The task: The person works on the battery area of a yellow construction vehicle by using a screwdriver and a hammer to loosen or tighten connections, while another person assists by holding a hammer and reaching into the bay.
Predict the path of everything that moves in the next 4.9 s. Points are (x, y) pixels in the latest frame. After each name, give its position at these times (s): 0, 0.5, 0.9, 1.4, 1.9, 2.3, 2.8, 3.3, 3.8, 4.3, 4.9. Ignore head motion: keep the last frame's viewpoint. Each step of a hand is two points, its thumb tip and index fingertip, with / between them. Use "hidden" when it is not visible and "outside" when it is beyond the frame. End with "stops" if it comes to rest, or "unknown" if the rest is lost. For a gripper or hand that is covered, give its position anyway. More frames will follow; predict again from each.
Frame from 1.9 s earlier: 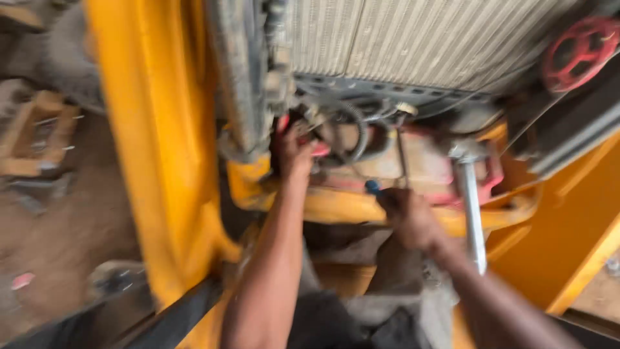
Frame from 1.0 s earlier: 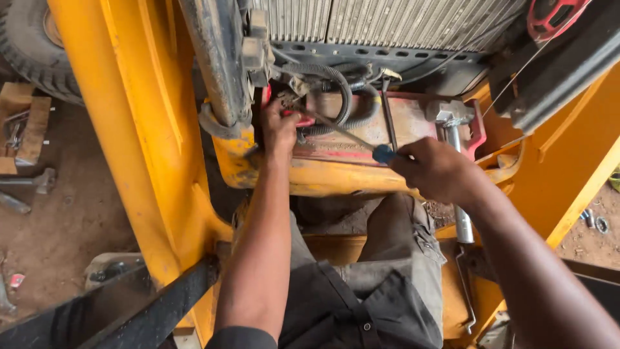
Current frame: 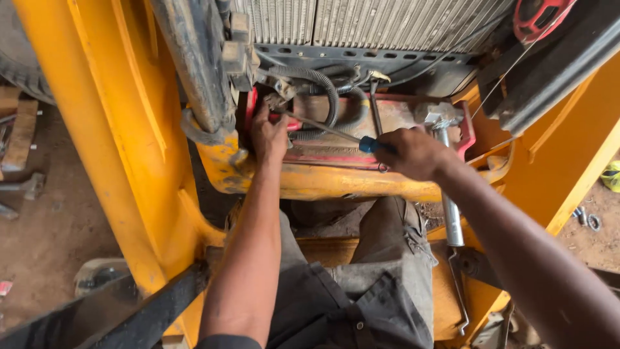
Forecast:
blue-handled screwdriver: (351, 139) (355, 142) (364, 138) (375, 147) (367, 149) (357, 117) (359, 130) (352, 155) (348, 147) (343, 147) (343, 144)
steel sledge hammer: (445, 155) (445, 155) (445, 155) (445, 155) (445, 155) (445, 155) (445, 155) (445, 155) (450, 157) (476, 170) (496, 236)
left hand: (286, 112)/(268, 97) (288, 122)/(279, 105) (400, 152)/(399, 145) (404, 145)/(400, 145) (397, 149)/(392, 149) (403, 152)/(395, 159) (388, 141)/(391, 134) (392, 173)/(398, 164) (391, 175)/(391, 163) (386, 168)/(379, 163) (389, 161)/(376, 158)
right hand: (378, 150)/(378, 146) (382, 149)/(381, 146) (433, 114)/(425, 111) (429, 115)/(428, 118) (446, 111)/(450, 106) (427, 106)/(428, 111) (413, 159)/(415, 144) (402, 208)/(413, 176) (435, 185)/(455, 175) (450, 192)/(456, 195) (442, 245)/(455, 240)

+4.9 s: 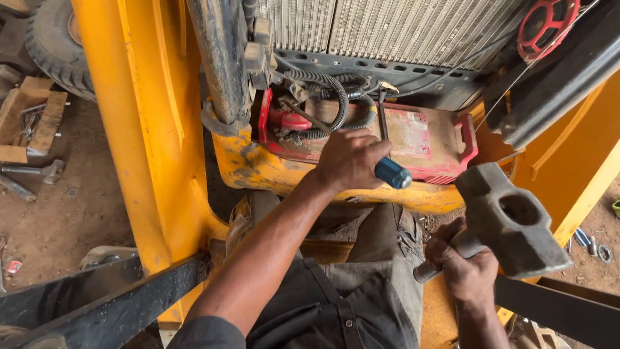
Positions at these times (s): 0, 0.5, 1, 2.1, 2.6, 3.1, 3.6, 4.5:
steel sledge hammer: (484, 233) (515, 260) (418, 259) (455, 207) (450, 218) (456, 225) (454, 239) (444, 245)
left hand: (389, 160)/(376, 155) (383, 153)/(370, 146) (383, 178)/(371, 168) (398, 157)/(388, 150) (384, 165)/(384, 157) (389, 168)/(381, 159) (380, 168)/(372, 161) (384, 176)/(372, 171)
right hand: (435, 243)/(447, 238) (432, 244)/(435, 241) (392, 281)/(398, 272) (418, 237)/(429, 238) (414, 244)/(422, 246) (415, 249)/(419, 249) (406, 247)/(410, 241) (413, 257)/(426, 231)

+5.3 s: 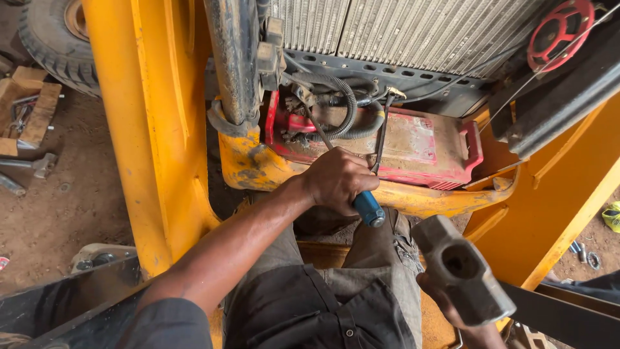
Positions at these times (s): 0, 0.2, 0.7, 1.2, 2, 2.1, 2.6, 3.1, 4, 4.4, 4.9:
blue-handled screwdriver: (340, 165) (337, 163) (344, 166) (350, 154) (365, 160) (364, 153) (371, 144) (369, 143) (348, 153) (345, 152) (327, 166)
steel sledge hammer: (459, 276) (451, 307) (444, 303) (407, 258) (471, 291) (437, 238) (453, 220) (466, 246) (484, 250) (527, 280) (422, 253)
left hand: (363, 203)/(353, 191) (359, 204)/(349, 192) (366, 200)/(355, 192) (381, 195)/(370, 180) (392, 184)/(389, 173) (393, 178)/(392, 168) (404, 168)/(397, 154) (402, 157)/(394, 148) (380, 181)/(369, 170) (373, 183)/(362, 172) (350, 199)/(350, 177)
right hand: (427, 279)/(431, 267) (427, 290)/(419, 286) (415, 284)/(414, 265) (409, 264)/(403, 255) (410, 267)/(418, 261) (413, 261)/(421, 255) (426, 247)/(430, 238) (422, 251)/(425, 247) (437, 271)/(441, 270) (432, 270)/(440, 273) (393, 265)/(403, 244)

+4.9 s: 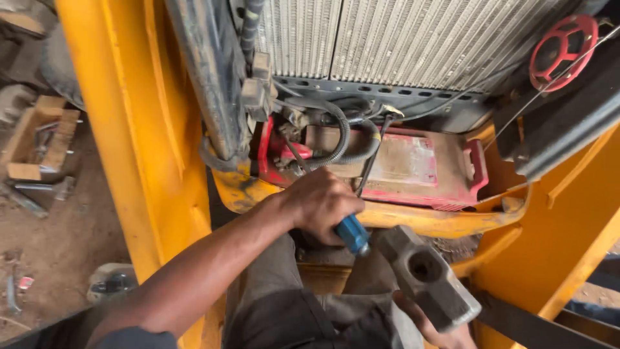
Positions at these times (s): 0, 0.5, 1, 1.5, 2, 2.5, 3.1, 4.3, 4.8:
blue-handled screwdriver: (322, 192) (327, 191) (330, 190) (324, 191) (313, 198) (318, 193) (317, 186) (413, 239) (417, 170)
steel sledge hammer: (426, 279) (441, 305) (486, 346) (399, 286) (428, 316) (447, 337) (398, 289) (459, 163) (453, 186)
left hand: (346, 227)/(346, 204) (372, 213)/(356, 211) (372, 204)/(359, 201) (364, 217)/(355, 211) (350, 224)/(335, 224) (363, 210)/(345, 209) (361, 229)/(349, 215) (426, 300)/(428, 295) (427, 198)/(447, 201)
right hand: (395, 291)/(406, 269) (407, 310)/(417, 285) (408, 294)/(416, 272) (393, 293)/(400, 275) (407, 307)/(410, 298) (415, 302)/(422, 294) (404, 290)/(406, 292) (449, 178)/(474, 168) (463, 214)/(479, 205)

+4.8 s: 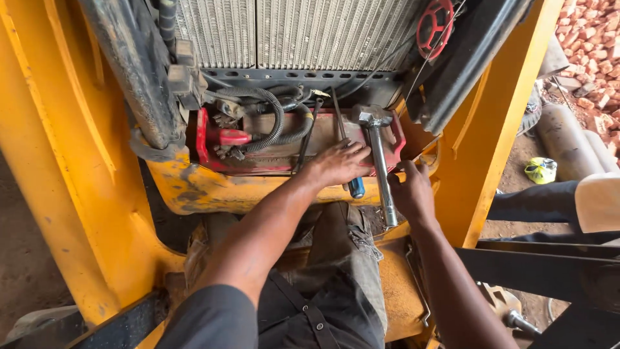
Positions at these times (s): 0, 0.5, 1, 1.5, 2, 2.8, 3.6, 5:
blue-handled screwdriver: (346, 147) (348, 136) (357, 128) (348, 127) (427, 191) hidden hidden hidden
black corrugated battery cable with clamp: (263, 94) (263, 94) (263, 94) (263, 94) (263, 94) (263, 94) (255, 108) (247, 112)
left hand: (359, 169)/(375, 169) (368, 168)/(374, 160) (278, 148)/(275, 134) (230, 135)/(224, 125) (228, 137)/(215, 120) (207, 147)/(211, 132) (217, 148)/(221, 121) (212, 143)/(214, 139)
right hand: (389, 176)/(400, 166) (359, 191)/(380, 178) (358, 157)/(371, 152) (366, 144)/(368, 131) (419, 227)/(426, 222) (369, 266)/(362, 273) (236, 138)/(223, 118) (233, 124)/(238, 130)

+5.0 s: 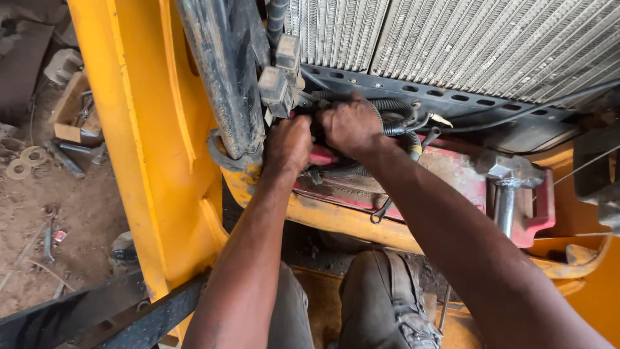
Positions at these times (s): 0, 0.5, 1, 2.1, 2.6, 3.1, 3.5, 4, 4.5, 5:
black corrugated battery cable with clamp: (351, 111) (350, 116) (345, 114) (351, 103) (350, 110) (355, 112) (360, 104) (355, 107) (353, 115) (366, 112)
left hand: (300, 136)/(304, 131) (299, 133)/(305, 122) (303, 124)/(304, 120) (304, 119)/(303, 111) (304, 127)/(303, 121) (312, 131)/(308, 119) (308, 123)/(309, 100) (306, 130)/(300, 103) (313, 129)/(304, 111) (325, 133)/(309, 113)
right hand: (331, 119)/(334, 126) (335, 122)/(326, 108) (331, 118)/(337, 117) (334, 113)/(341, 106) (335, 121)/(343, 121) (338, 127)/(346, 117) (339, 110)/(348, 104) (327, 120)/(326, 86) (325, 116)/(331, 86) (342, 120)/(341, 80)

